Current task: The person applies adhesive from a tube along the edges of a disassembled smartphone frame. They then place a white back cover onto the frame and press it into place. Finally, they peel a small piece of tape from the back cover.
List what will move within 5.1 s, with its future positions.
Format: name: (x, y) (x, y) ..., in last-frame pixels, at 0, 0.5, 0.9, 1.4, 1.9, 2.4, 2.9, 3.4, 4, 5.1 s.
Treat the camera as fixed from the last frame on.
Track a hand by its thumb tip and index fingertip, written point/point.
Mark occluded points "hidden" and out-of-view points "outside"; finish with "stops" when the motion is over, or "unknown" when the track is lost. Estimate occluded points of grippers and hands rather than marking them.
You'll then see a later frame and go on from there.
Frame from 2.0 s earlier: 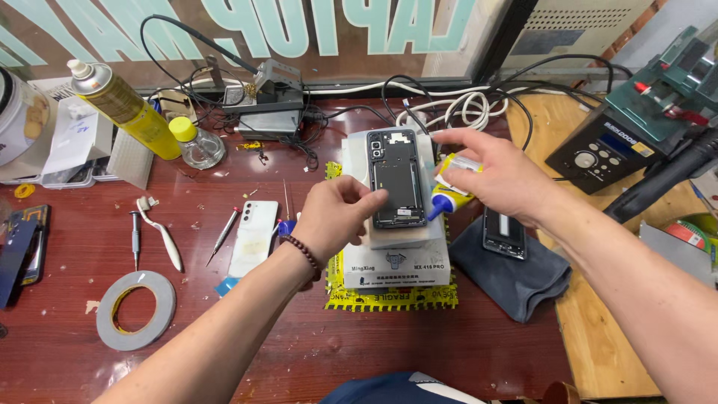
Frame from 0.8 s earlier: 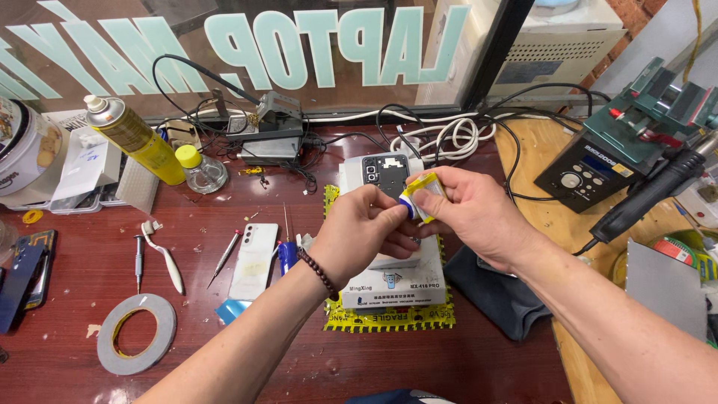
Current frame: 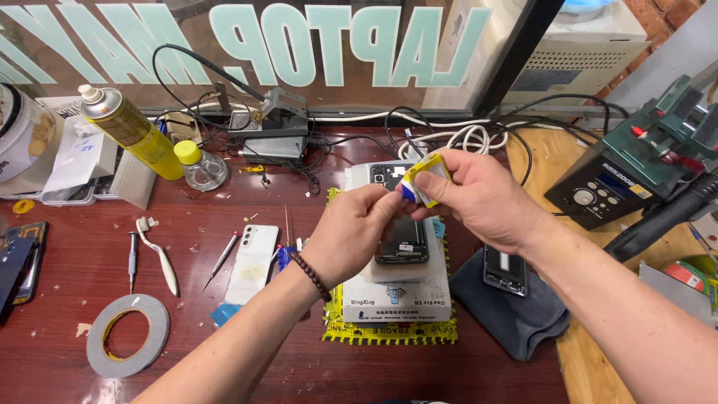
yellow glue tube with blue nozzle: (423, 181) (493, 105) (424, 142) (402, 142) (401, 147) (399, 145) (395, 123) (418, 129) (443, 151) (422, 138)
left hand: (401, 197)/(399, 213) (331, 223)/(336, 231) (362, 240)/(359, 237) (360, 245)/(354, 236) (344, 207)/(339, 200) (398, 224)/(375, 198) (378, 131)/(384, 131) (397, 124)/(404, 129) (435, 152)/(441, 152) (416, 126)/(423, 137)
right hand: (418, 175)/(408, 183) (499, 95)/(486, 103) (420, 138)/(417, 141) (394, 142)/(396, 145) (395, 144)/(396, 147) (391, 141)/(398, 146) (388, 110)/(383, 111) (416, 118)/(418, 103) (447, 127)/(445, 124) (425, 120)/(428, 120)

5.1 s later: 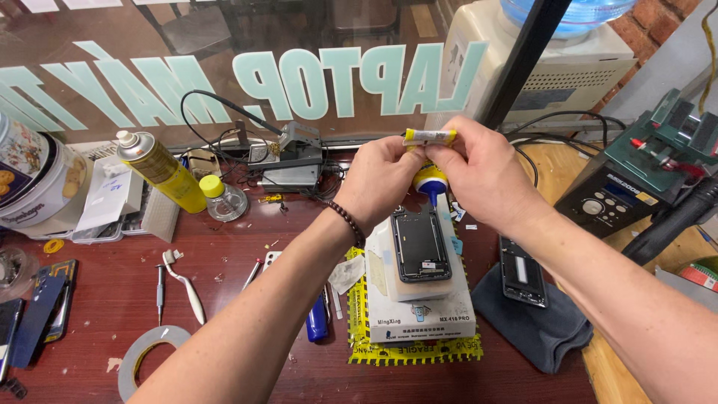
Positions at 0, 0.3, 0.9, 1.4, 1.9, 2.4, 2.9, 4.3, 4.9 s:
yellow glue tube with blue nozzle: (430, 164) (425, 169) (422, 181) (442, 166) (422, 187) (432, 184) (407, 206) (440, 200) (439, 207)
left hand: (423, 153)/(429, 162) (419, 167)/(419, 165) (414, 180)/(417, 144) (431, 130)/(420, 146) (418, 127)/(408, 147) (420, 149)/(424, 162) (405, 177)/(415, 177) (423, 167)/(438, 187) (432, 174)/(436, 190)
right hand: (432, 148)/(434, 148) (426, 145)/(429, 157) (428, 172)/(426, 148) (440, 128)/(432, 136) (430, 129)/(422, 134) (433, 145)/(428, 148) (415, 168)/(418, 170) (437, 162)/(430, 177) (432, 160)/(432, 167)

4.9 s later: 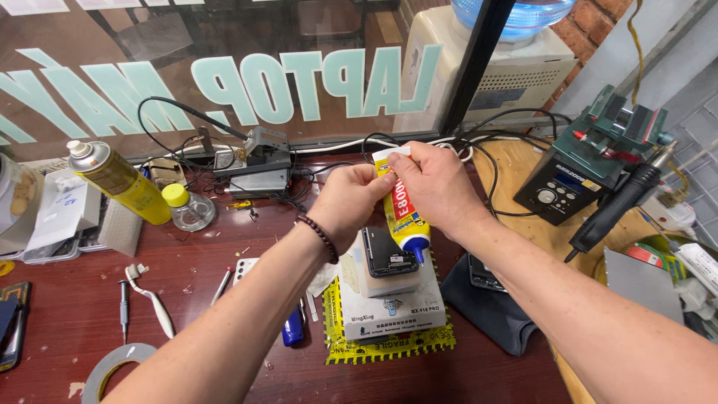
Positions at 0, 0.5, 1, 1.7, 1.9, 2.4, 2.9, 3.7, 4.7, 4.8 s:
yellow glue tube with blue nozzle: (402, 203) (391, 202) (388, 197) (392, 201) (386, 204) (388, 204) (403, 167) (376, 161) stops
left hand: (393, 172)/(398, 187) (392, 187)/(390, 181) (379, 178)/(377, 182) (388, 188)/(391, 182) (381, 190)/(376, 183) (381, 184)/(372, 175) (368, 161)/(349, 147) (378, 237)/(350, 225) stops
right hand: (392, 159)/(393, 165) (391, 175)/(382, 170) (389, 183)/(382, 182) (389, 179)/(384, 168) (389, 191)/(385, 184) (392, 191)/(389, 183) (400, 174)/(400, 165) (369, 163)/(371, 161) stops

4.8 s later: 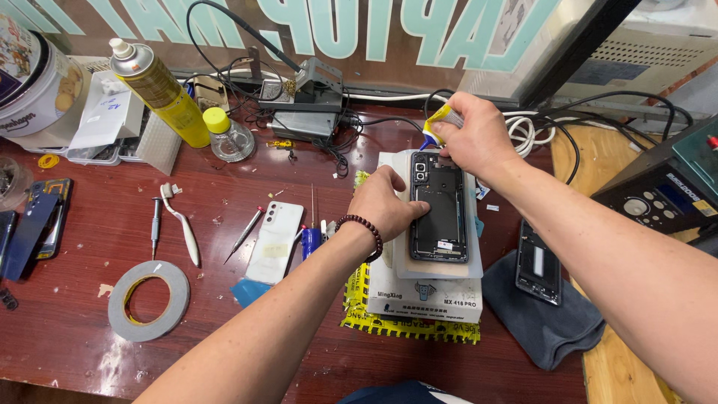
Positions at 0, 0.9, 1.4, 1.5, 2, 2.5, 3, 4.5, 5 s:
yellow glue tube with blue nozzle: (441, 123) (448, 126) (452, 127) (452, 126) (457, 129) (461, 130) (467, 131) (483, 136) (485, 140)
right hand: (431, 124)/(437, 121) (439, 128)/(445, 126) (445, 128)/(448, 127) (444, 128)/(449, 127) (450, 128)/(454, 127) (454, 130)/(457, 129) (458, 130)/(461, 128) (476, 132)/(477, 132) (477, 136)/(478, 134)

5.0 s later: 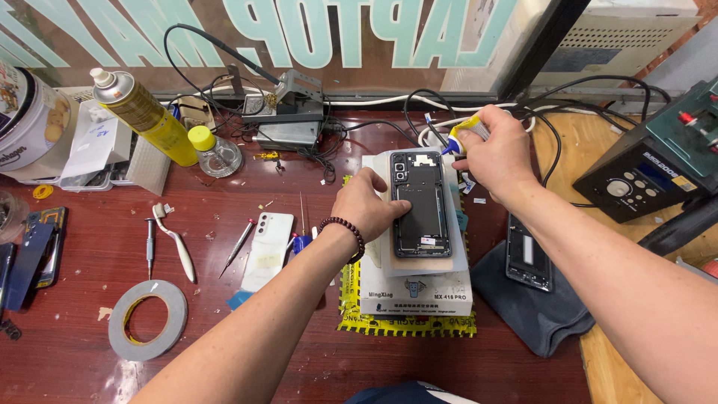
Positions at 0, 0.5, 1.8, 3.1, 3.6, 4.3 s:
yellow glue tube with blue nozzle: (466, 134) (465, 137) (469, 146) (471, 152) (472, 155) (473, 159)
right hand: (457, 130)/(458, 128) (459, 135)/(460, 134) (461, 142)/(463, 142) (464, 148)/(465, 149) (465, 153)/(466, 153) (466, 155)/(468, 157)

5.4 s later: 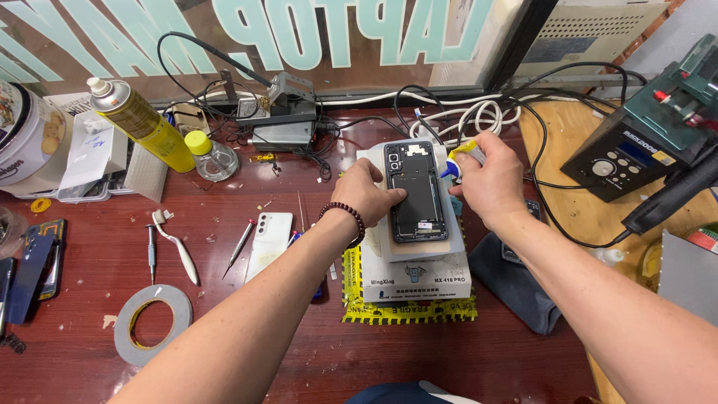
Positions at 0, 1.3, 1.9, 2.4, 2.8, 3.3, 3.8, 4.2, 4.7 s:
yellow glue tube with blue nozzle: (463, 158) (466, 166) (473, 174) (484, 184) (483, 187) (480, 188) (479, 193) (479, 198) (479, 202)
right hand: (457, 154)/(459, 155) (460, 162)/(461, 162) (467, 170)/(469, 172) (478, 179)/(481, 183) (476, 181)/(480, 184) (475, 183)/(479, 186) (475, 187)/(478, 189) (474, 191)/(480, 195) (473, 196)/(480, 200)

